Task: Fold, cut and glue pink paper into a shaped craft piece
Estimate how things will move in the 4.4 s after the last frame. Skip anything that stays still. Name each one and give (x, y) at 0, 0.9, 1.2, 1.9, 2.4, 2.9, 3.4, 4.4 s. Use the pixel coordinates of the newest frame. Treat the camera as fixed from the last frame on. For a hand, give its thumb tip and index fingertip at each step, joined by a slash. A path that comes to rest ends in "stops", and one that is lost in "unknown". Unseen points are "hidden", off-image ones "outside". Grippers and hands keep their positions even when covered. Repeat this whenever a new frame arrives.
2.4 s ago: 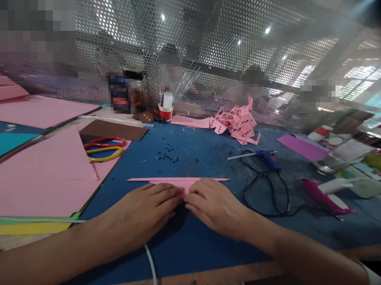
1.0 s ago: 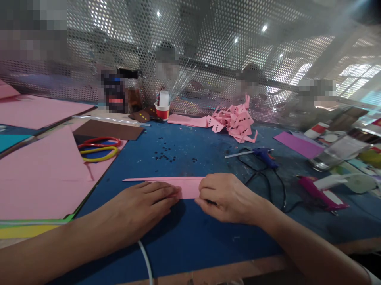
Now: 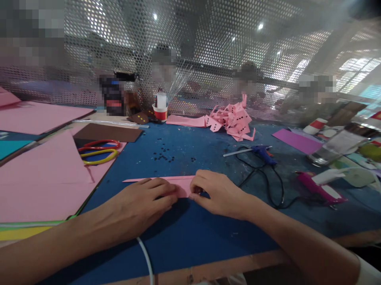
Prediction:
scissors with red and yellow handles: (86, 152) (86, 152) (86, 152) (86, 152) (86, 152) (86, 152) (86, 152) (81, 143)
left hand: (168, 203)/(179, 201) (163, 207)/(179, 198) (158, 208)/(176, 198) (155, 208)/(171, 200) (154, 209)/(164, 205) (155, 195)/(164, 192) (155, 186)/(163, 176) (157, 190)/(163, 181)
right hand: (193, 195)/(195, 193) (194, 195)/(196, 195) (195, 195)/(196, 195) (195, 195)/(196, 195) (195, 196)/(197, 195) (196, 190)/(197, 193) (177, 168)/(175, 170) (97, 141)/(99, 137)

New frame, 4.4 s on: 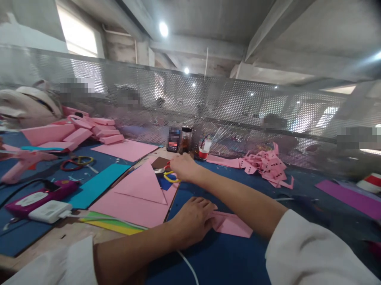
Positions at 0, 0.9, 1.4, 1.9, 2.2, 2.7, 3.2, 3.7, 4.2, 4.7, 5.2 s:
folded pink paper piece: (230, 224) (232, 223) (229, 223) (227, 200) (231, 203) (234, 210) (232, 206) (218, 183) (214, 179) (222, 188) (221, 191)
scissors with red and yellow handles: (166, 172) (267, 192) (262, 197) (263, 201) (262, 203) (266, 201) (262, 203) (254, 217) (255, 215) (253, 221) (252, 223)
left hand: (214, 221)/(217, 213) (208, 211)/(217, 212) (209, 210)/(217, 211) (215, 194)/(212, 194) (224, 201)/(219, 202) (232, 210)/(223, 208) (236, 209)/(223, 211) (223, 188)/(212, 192) (218, 182)/(212, 185) (224, 193)/(217, 198) (223, 194)/(218, 200)
right hand: (174, 171)/(174, 169) (255, 201)/(257, 207) (252, 210)/(254, 213) (251, 212)/(253, 214) (247, 212)/(255, 210) (248, 210)/(258, 210) (249, 212)/(254, 213) (249, 224)/(261, 227) (250, 222)/(258, 224) (247, 228)/(259, 231) (248, 230)/(260, 235)

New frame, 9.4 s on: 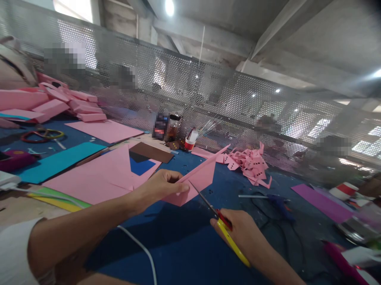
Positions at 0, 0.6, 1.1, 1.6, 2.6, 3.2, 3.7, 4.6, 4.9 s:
folded pink paper piece: (189, 183) (189, 183) (189, 182) (188, 178) (192, 178) (191, 187) (193, 202) (192, 221) (193, 221)
scissors with red and yellow handles: (217, 215) (217, 215) (217, 214) (218, 211) (132, 169) (127, 168) stops
left hand: (192, 187)/(183, 192) (193, 186)/(182, 191) (193, 186)/(184, 190) (190, 180)/(178, 186) (189, 185)/(179, 190) (193, 193)/(189, 190) (197, 204)/(195, 197) (183, 217)/(196, 210) (184, 218)/(189, 225)
right hand: (214, 219)/(226, 231) (216, 217)/(225, 229) (218, 219)/(225, 227) (222, 218)/(226, 224) (154, 168)/(157, 178) (195, 172)/(195, 170) (225, 209)/(224, 206) (202, 232)/(203, 234) (200, 231)/(202, 232)

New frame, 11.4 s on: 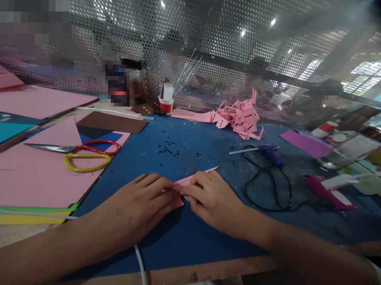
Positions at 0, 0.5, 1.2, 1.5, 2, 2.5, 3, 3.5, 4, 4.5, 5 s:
folded pink paper piece: (178, 192) (178, 192) (178, 192) (178, 192) (178, 193) (177, 192) (177, 193) (178, 193) (181, 192) (185, 191) (190, 196)
left hand: (172, 204)/(177, 203) (172, 204)/(174, 205) (171, 205)/(174, 204) (172, 204)/(173, 204) (170, 205)/(174, 203) (171, 205)/(173, 204) (172, 204)/(174, 202) (166, 206)/(172, 204) (170, 208)/(178, 203) (169, 200)/(186, 198) (176, 202)/(181, 199)
right hand: (191, 195)/(178, 191) (191, 197)/(182, 195) (194, 200)/(187, 201) (197, 202)/(187, 201) (200, 204)/(190, 203) (199, 201)/(181, 195) (197, 198)/(178, 192) (203, 201)/(191, 204) (199, 186)/(192, 180) (200, 187)/(196, 182) (204, 191)/(202, 191)

